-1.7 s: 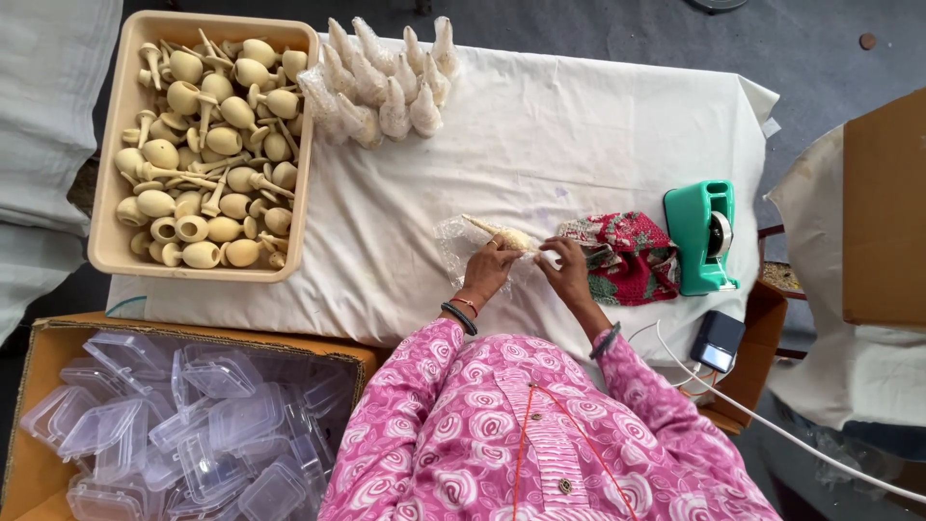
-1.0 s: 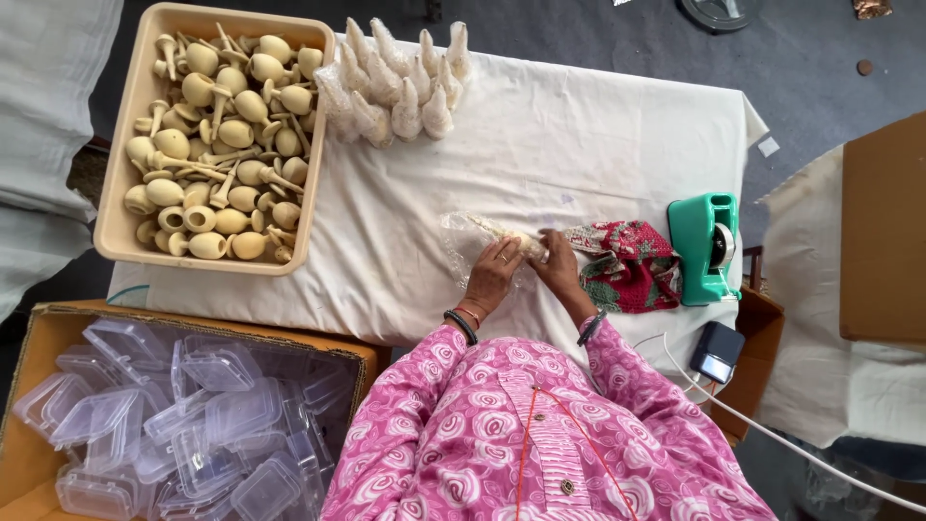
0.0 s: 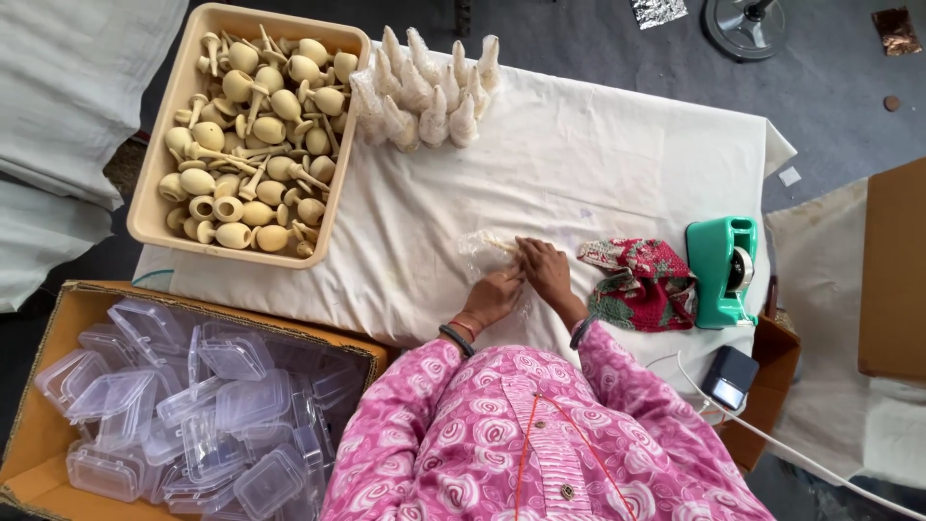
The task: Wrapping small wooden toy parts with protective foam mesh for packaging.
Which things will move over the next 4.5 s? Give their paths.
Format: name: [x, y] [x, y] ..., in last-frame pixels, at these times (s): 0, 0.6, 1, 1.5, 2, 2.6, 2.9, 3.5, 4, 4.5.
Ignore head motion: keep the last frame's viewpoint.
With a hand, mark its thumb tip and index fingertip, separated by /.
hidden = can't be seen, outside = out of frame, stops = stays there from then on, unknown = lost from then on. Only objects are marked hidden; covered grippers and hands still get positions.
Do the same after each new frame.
clear bubble wrap sheet: [492, 253] [497, 274] [496, 277] [493, 272] [492, 273] [503, 280] [504, 282] [505, 272] [499, 262] [508, 258]
left hand: [519, 286]/[521, 270] [480, 257]/[478, 245] [484, 253]/[467, 236] [468, 247]/[464, 232] [462, 226]/[464, 226] [486, 252]/[477, 246] [487, 255]/[479, 248] [498, 236]/[497, 219] [502, 231]/[505, 223] [506, 238]/[512, 239]
right hand: [518, 253]/[519, 234] [512, 262]/[514, 239] [511, 260]/[515, 237] [517, 250]/[521, 237] [516, 248]/[519, 239] [511, 257]/[520, 243] [507, 264]/[518, 242] [517, 254]/[516, 242] [504, 250]/[517, 238] [511, 213]/[524, 209]

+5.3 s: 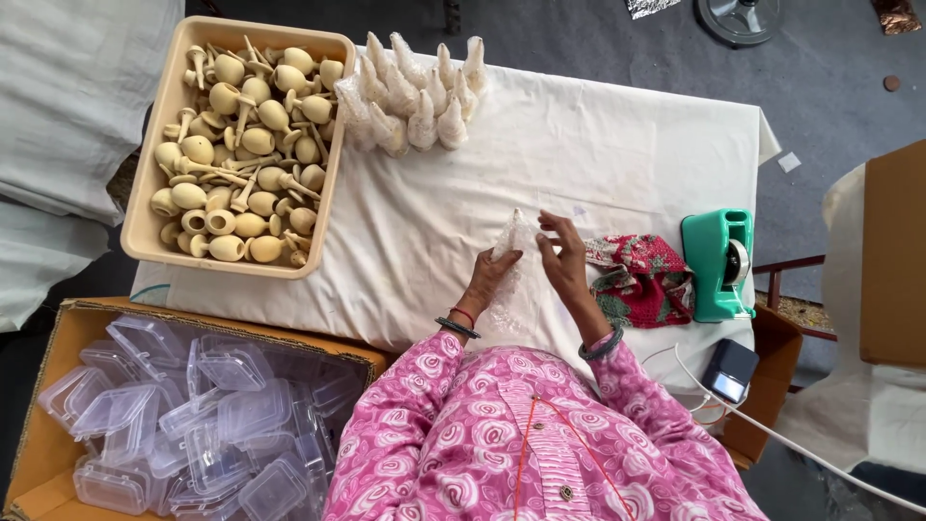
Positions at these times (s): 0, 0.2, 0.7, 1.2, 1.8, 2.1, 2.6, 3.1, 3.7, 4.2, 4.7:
wooden toy part with thin stem: [512, 246] [514, 246] [521, 272] [528, 270] [530, 258] [522, 277] [519, 246] [513, 237] [505, 232] stops
clear bubble wrap sheet: [512, 272] [514, 272] [507, 290] [521, 272] [527, 264] [513, 278] [513, 253] [513, 247] [496, 244] [508, 238] [503, 239]
left hand: [521, 251]/[524, 253] [524, 253]/[526, 257] [512, 257]/[539, 279] [527, 245]/[540, 249] [533, 253]/[538, 247] [515, 246]/[546, 267] [517, 217]/[527, 223] [482, 214]/[515, 216] [472, 215]/[500, 210] stops
right hand: [536, 234]/[539, 213] [525, 235]/[532, 222] [534, 242]/[518, 220] [539, 226]/[535, 226] [550, 232]/[548, 234] [540, 234]/[530, 220] [543, 221]/[544, 207] [527, 278]/[531, 267] [536, 259]/[542, 243] [537, 256]/[551, 232] [526, 264]/[542, 245]

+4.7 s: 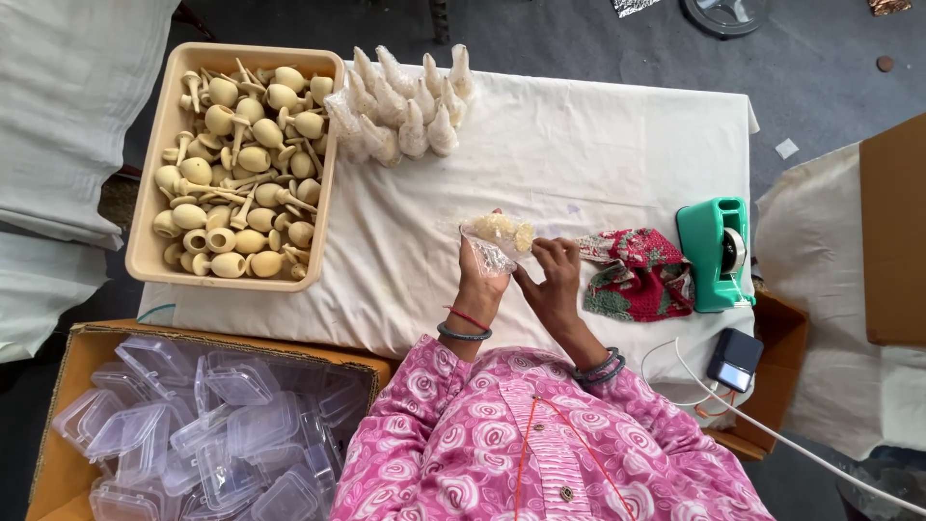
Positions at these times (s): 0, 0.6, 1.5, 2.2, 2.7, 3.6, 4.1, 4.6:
wooden toy part with thin stem: [502, 232] [497, 221] [505, 234] [500, 231] [483, 227] [483, 244] [494, 246] [497, 238]
clear bubble wrap sheet: [495, 242] [491, 228] [496, 229] [499, 219] [478, 226] [461, 235] [495, 251] [487, 242]
left hand: [465, 223]/[491, 212] [468, 214]/[467, 204] [493, 215]/[495, 216] [508, 230]/[493, 218] [486, 227]/[493, 220] [468, 232]/[478, 231] [475, 229]/[494, 225] [495, 246]/[504, 241]
right hand: [516, 266]/[531, 245] [527, 254]/[517, 248] [530, 251]/[533, 231] [530, 252]/[541, 237] [548, 235]/[554, 213] [576, 249]/[579, 238] [528, 290]/[540, 246] [520, 253]/[525, 249]

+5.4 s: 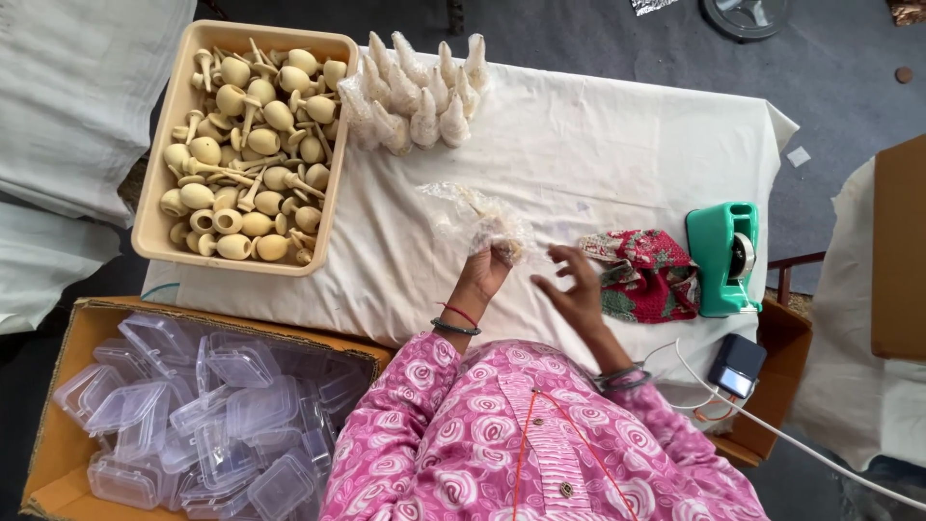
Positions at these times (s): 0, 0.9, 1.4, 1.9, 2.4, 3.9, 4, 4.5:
wooden toy part with thin stem: [496, 234] [504, 225] [498, 226] [507, 214] [513, 208] [538, 212] [535, 211] [527, 213]
clear bubble wrap sheet: [482, 221] [490, 225] [487, 217] [502, 208] [505, 191] [538, 207] [536, 201] [527, 213]
left hand: [493, 227]/[498, 221] [496, 230]/[513, 218] [497, 233]/[510, 228] [508, 215]/[518, 213] [537, 219]/[524, 202] [537, 215]/[531, 223] [552, 224]/[534, 217] [550, 233]/[537, 215]
right hand: [534, 272]/[548, 246] [520, 248]/[532, 203] [533, 267]/[544, 250] [539, 233]/[548, 218] [545, 202]/[561, 193] [563, 211]/[558, 224] [563, 208]/[561, 222] [552, 210]/[552, 231]

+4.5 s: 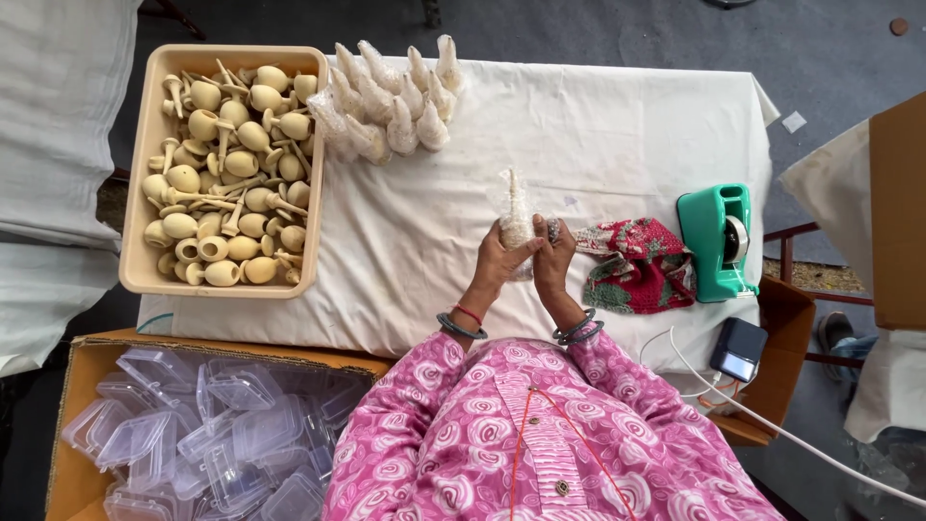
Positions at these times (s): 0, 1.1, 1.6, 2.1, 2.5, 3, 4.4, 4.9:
wooden toy part with thin stem: [515, 221] [522, 241] [536, 237] [540, 243] [539, 239] [532, 237] [530, 236] [542, 249]
clear bubble wrap sheet: [515, 221] [531, 238] [545, 242] [539, 249] [539, 243] [535, 241] [541, 232] [541, 255]
left hand: [539, 240]/[526, 222] [522, 267]/[512, 221] [521, 262]/[536, 218] [547, 282]/[529, 214] [548, 274]/[534, 214] [542, 268]/[529, 211] [546, 251]/[524, 237] [549, 273]/[541, 257]
right hand: [539, 216]/[542, 237] [536, 225]/[533, 206] [574, 228]/[582, 217] [565, 228]/[556, 234] [560, 236]/[558, 221] [555, 234]/[550, 228] [557, 218]/[590, 192] [575, 217]/[545, 224]

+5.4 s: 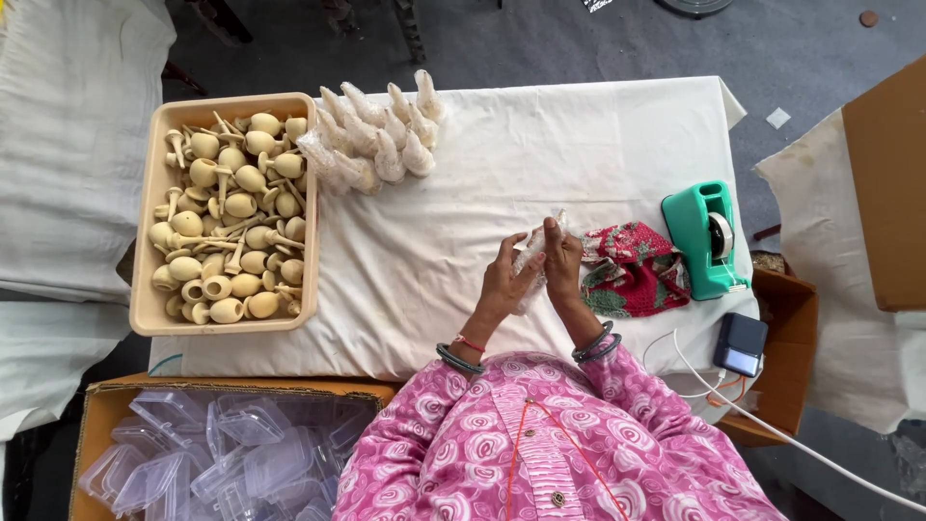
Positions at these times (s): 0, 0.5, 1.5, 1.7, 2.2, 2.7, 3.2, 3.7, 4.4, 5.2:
wooden toy part with thin stem: [532, 258] [532, 249] [527, 290] [526, 291] [532, 269] [519, 261] [517, 264] [519, 256] [514, 249] [495, 258]
clear bubble wrap sheet: [532, 262] [534, 254] [525, 287] [526, 288] [532, 274] [519, 264] [517, 268] [519, 260] [495, 259] [476, 275]
left hand: [541, 258]/[527, 237] [538, 258]/[528, 222] [523, 263]/[553, 256] [527, 266]/[548, 258] [538, 263]/[540, 247] [520, 241]/[523, 235] [508, 239]/[516, 235] [501, 237]/[512, 231] [482, 255]/[481, 246] [468, 279]/[475, 277]
right hand: [553, 222]/[537, 238] [571, 222]/[559, 217] [549, 253]/[549, 257] [548, 260]/[543, 258] [547, 259]/[548, 263] [546, 265]/[553, 264] [535, 268]/[538, 280] [534, 265]/[528, 251] [512, 265]/[520, 243] [494, 285]/[498, 263]

